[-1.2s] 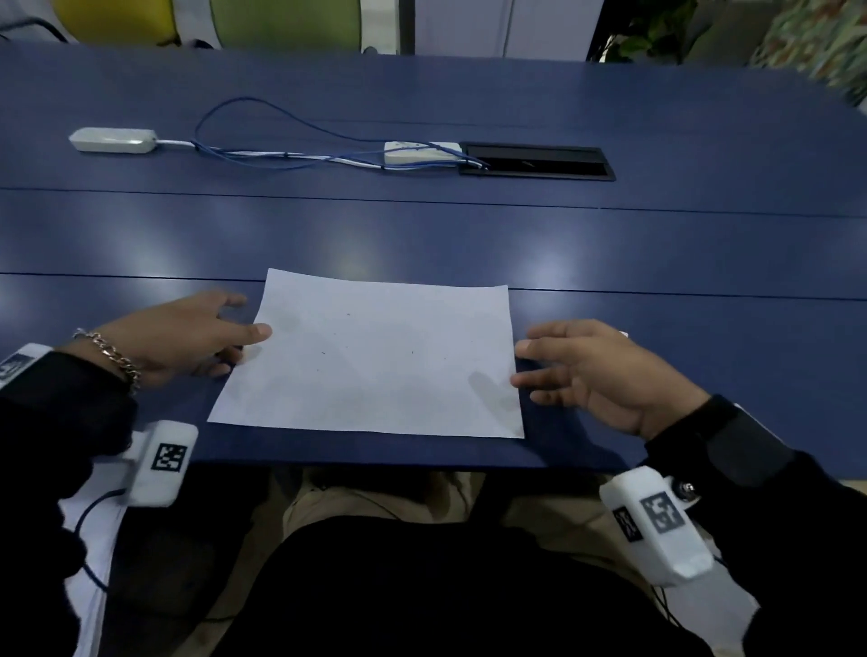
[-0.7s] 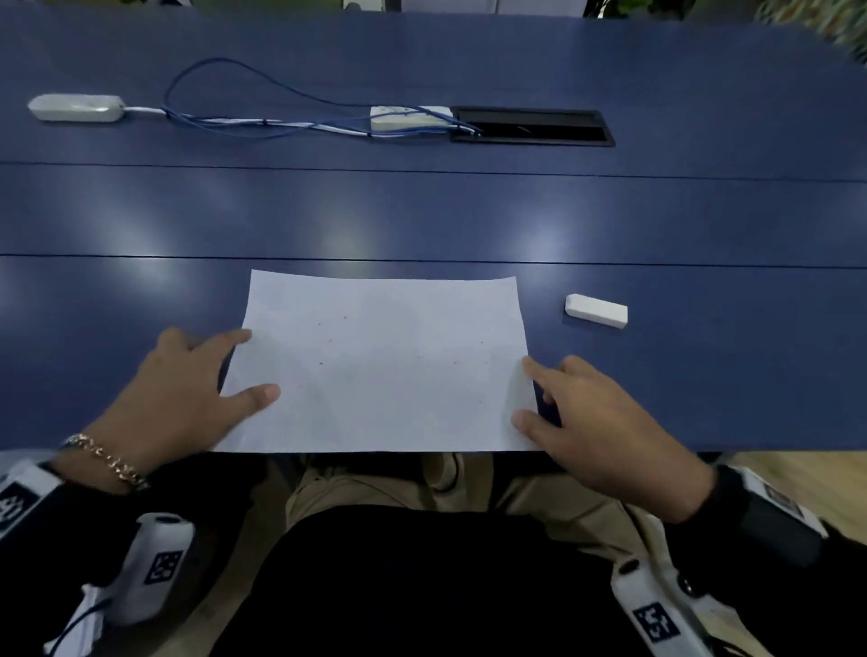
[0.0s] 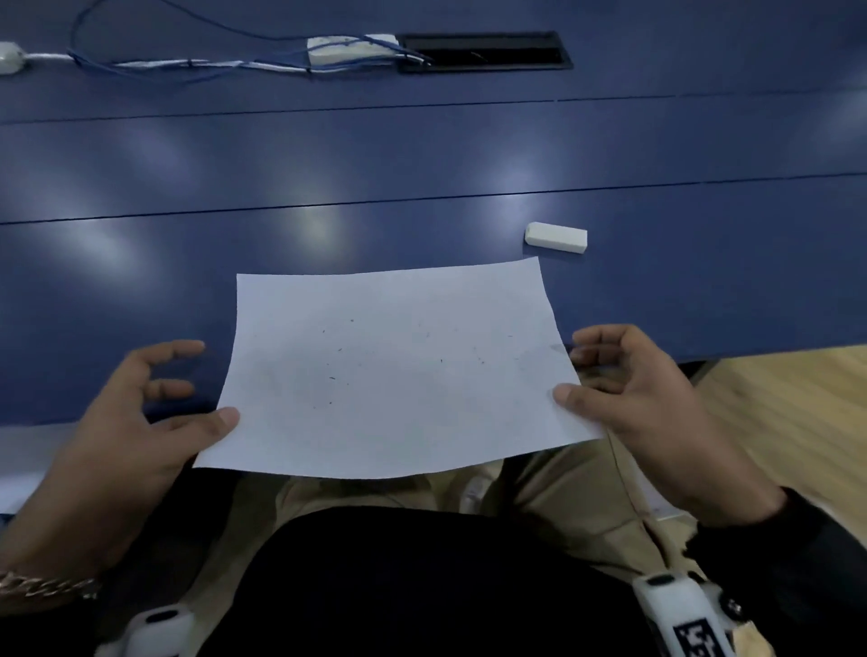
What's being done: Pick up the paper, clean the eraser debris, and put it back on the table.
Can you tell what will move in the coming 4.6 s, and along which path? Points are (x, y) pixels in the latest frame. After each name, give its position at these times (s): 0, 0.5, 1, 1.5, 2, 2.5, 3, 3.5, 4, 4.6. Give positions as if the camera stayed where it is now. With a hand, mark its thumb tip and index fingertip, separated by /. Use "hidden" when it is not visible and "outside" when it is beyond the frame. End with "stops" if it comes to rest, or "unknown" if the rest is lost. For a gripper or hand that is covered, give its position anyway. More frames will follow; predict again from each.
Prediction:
white sheet of paper: (396, 368) (429, 406) (540, 486) (627, 471) (628, 440) (638, 453) (637, 442) (635, 434) (639, 434) (610, 448)
left hand: (235, 415)/(208, 352) (266, 398)/(276, 385) (425, 507)/(455, 451) (539, 468)/(553, 460) (572, 420)/(579, 425) (614, 429)/(596, 434) (598, 421)/(611, 423) (599, 421)/(621, 424) (610, 423)/(630, 427) (601, 397)/(596, 400)
right hand: (556, 391)/(573, 345) (603, 401)/(588, 387) (719, 461)/(696, 455) (758, 508)/(738, 498) (691, 501)/(673, 493) (686, 451)/(666, 437) (638, 474)/(642, 460) (637, 450)/(643, 423) (632, 449)/(635, 421) (662, 475)/(650, 467)

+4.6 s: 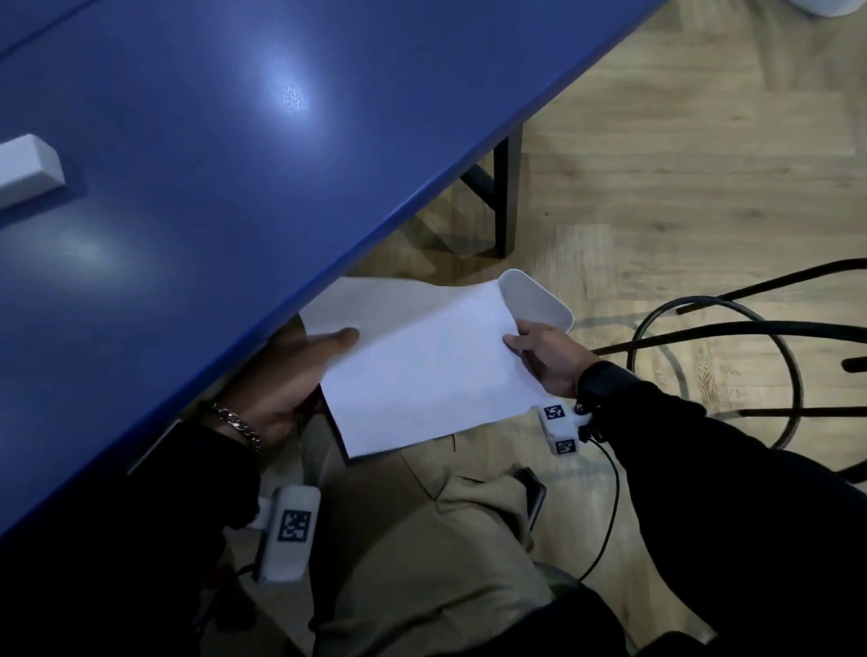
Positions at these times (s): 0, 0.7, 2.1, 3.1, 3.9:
white sheet of paper: (427, 363) (415, 362) (430, 381) (307, 307) outside
left hand: (358, 334)/(365, 333) (367, 347)/(381, 342) (381, 344)/(386, 369) (95, 571)/outside outside
right hand: (504, 341)/(491, 338) (479, 378)/(482, 359) (486, 360)/(478, 331) (446, 171)/(454, 210) outside

